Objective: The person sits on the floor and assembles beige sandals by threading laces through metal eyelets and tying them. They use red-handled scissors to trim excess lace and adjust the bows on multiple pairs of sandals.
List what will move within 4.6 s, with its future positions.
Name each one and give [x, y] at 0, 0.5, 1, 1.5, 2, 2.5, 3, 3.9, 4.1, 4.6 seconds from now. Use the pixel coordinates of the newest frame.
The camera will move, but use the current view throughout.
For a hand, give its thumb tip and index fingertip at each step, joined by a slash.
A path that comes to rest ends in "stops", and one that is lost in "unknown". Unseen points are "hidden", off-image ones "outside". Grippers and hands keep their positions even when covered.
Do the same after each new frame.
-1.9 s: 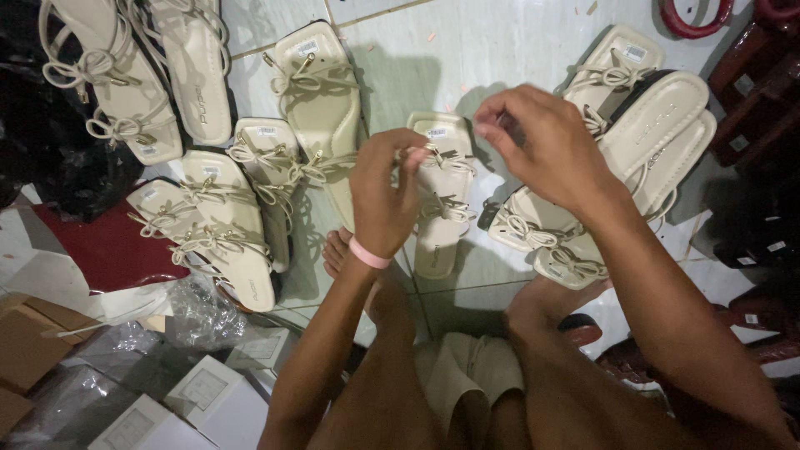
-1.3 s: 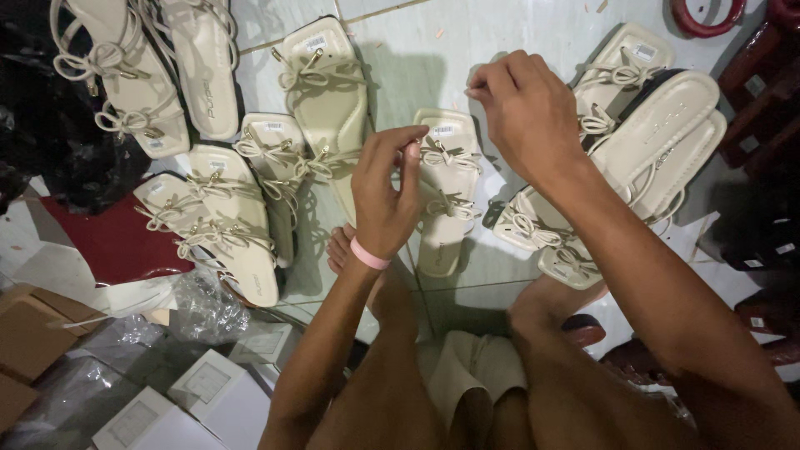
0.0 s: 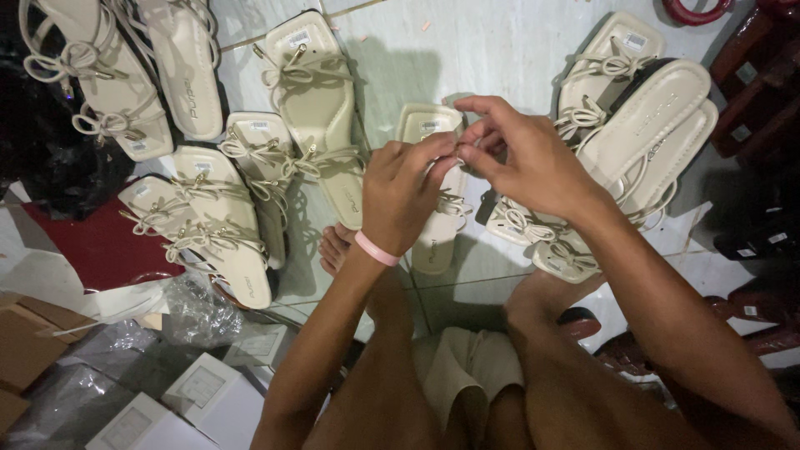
left hand: [454, 160]/[447, 140] [459, 159]/[454, 143] [442, 157]/[446, 144] [448, 161]/[441, 159] [440, 181]/[447, 147] [446, 174]/[443, 157] [443, 169]/[441, 159] stops
right hand: [459, 155]/[453, 98] [455, 157]/[459, 144] [454, 141]/[452, 129] [459, 138]/[457, 126] [452, 146]/[453, 132] [457, 149]/[460, 131] [458, 153]/[458, 140] [456, 160]/[453, 146] [457, 164]/[454, 147] [455, 163]/[451, 152]

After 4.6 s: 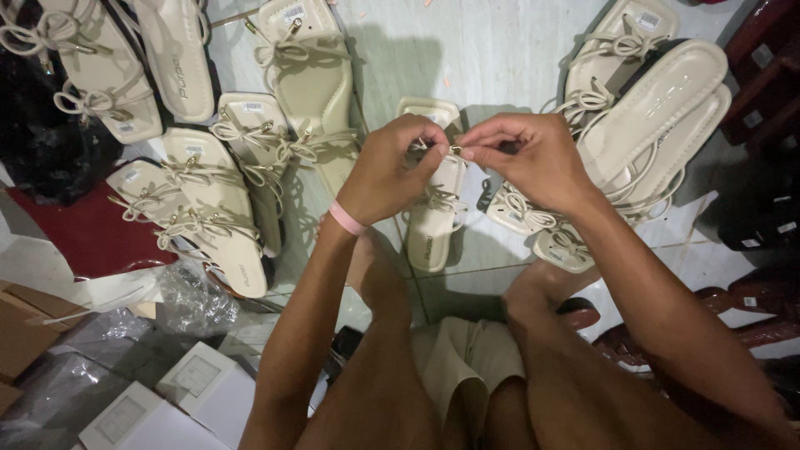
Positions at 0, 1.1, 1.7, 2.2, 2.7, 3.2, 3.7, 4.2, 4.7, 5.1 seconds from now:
beige sandal with lace bows: [435, 189] [437, 190] [433, 190] [435, 192] [433, 191] [432, 187] [441, 176] [445, 167] [449, 170] [452, 171]
left hand: [443, 151]/[441, 144] [441, 162]/[440, 148] [444, 165]/[430, 143] [444, 168]/[427, 125] [439, 169]/[415, 111] [421, 208]/[395, 178] [421, 207]/[416, 195] [430, 202]/[425, 186] [436, 203]/[430, 187] [439, 205]/[432, 189]
right hand: [458, 149]/[453, 137] [457, 144]/[452, 129] [457, 151]/[454, 137] [457, 153]/[456, 143] [457, 144]/[451, 108] [486, 59]/[504, 22] outside outside outside outside

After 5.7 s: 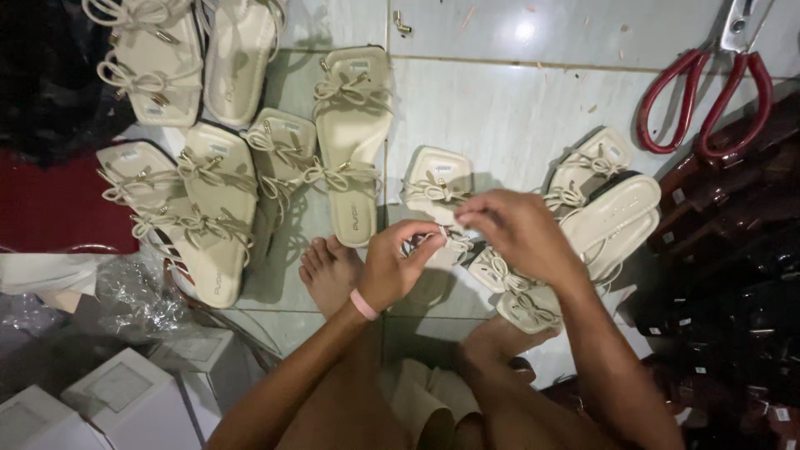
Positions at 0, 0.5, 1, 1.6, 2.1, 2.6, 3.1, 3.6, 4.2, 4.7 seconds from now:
right hand: [463, 216]/[458, 211] [450, 223]/[449, 215] [453, 230]/[449, 222] [454, 234]/[451, 225] [452, 235]/[452, 227] [459, 234]/[456, 220] [390, 47]/[384, 12] [467, 113]/[457, 100] [453, 218]/[444, 209] [451, 222]/[443, 212]

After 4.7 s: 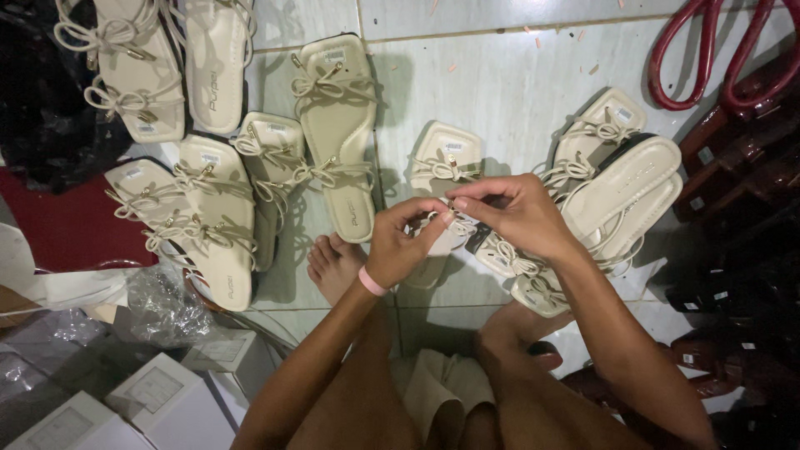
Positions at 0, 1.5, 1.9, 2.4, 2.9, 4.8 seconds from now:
beige sandal with lace bows: [439, 195] [438, 200] [438, 200] [439, 200] [437, 200] [416, 206]
left hand: [448, 219]/[449, 210] [455, 236]/[443, 212] stops
right hand: [460, 206]/[452, 195] [453, 212]/[444, 194] [454, 217]/[443, 200] [454, 209]/[444, 187] [452, 215]/[446, 203] [425, 61]/[421, 36]

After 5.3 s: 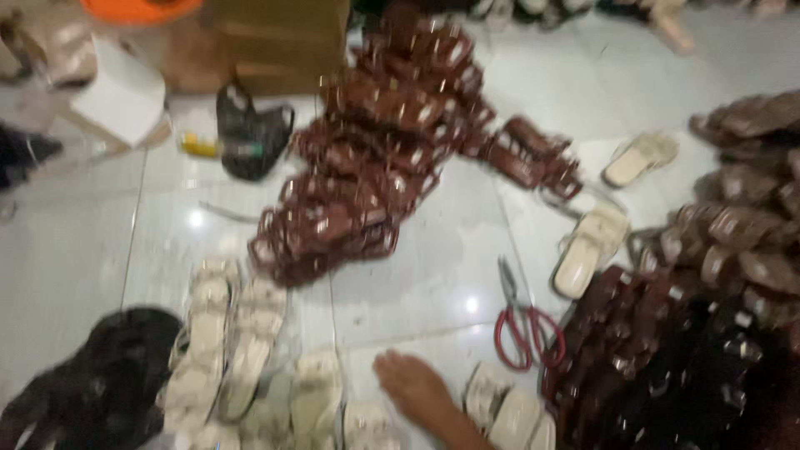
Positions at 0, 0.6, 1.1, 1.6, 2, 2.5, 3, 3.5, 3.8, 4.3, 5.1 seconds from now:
right hand: [376, 378]/[367, 357] [426, 391]/[428, 379] [412, 389]/[415, 372] [413, 386]/[417, 378] [419, 386]/[424, 370] [421, 439]/[418, 431] outside outside outside outside outside

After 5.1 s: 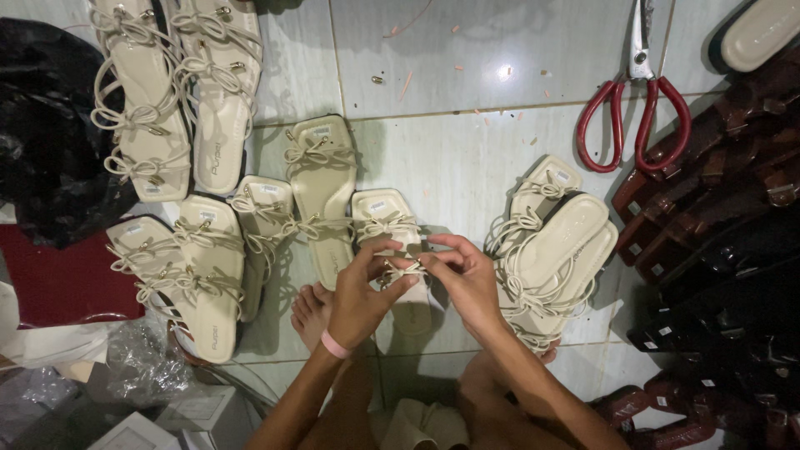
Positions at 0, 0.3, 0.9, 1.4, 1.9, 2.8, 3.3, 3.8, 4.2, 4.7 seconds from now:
right hand: [427, 259]/[428, 238] [426, 259]/[428, 239] [427, 258]/[428, 240] [427, 259]/[428, 240] [427, 261]/[426, 245] [430, 261]/[428, 248] [427, 268]/[424, 254] stops

